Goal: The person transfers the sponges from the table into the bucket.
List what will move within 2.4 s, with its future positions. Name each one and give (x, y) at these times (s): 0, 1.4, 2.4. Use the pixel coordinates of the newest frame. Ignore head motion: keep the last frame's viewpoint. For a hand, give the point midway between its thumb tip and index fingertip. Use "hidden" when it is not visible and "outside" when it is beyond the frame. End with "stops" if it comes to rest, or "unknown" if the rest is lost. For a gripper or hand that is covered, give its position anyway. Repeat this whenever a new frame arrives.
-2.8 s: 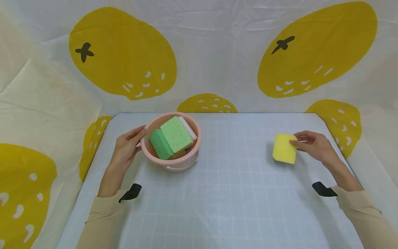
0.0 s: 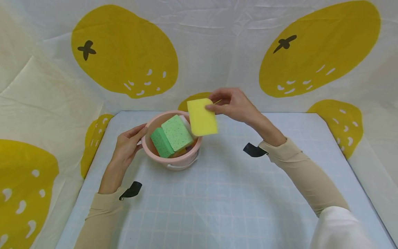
yellow sponge: (202, 117) (177, 138) (176, 137)
right hand: (206, 104) (174, 125) (197, 120)

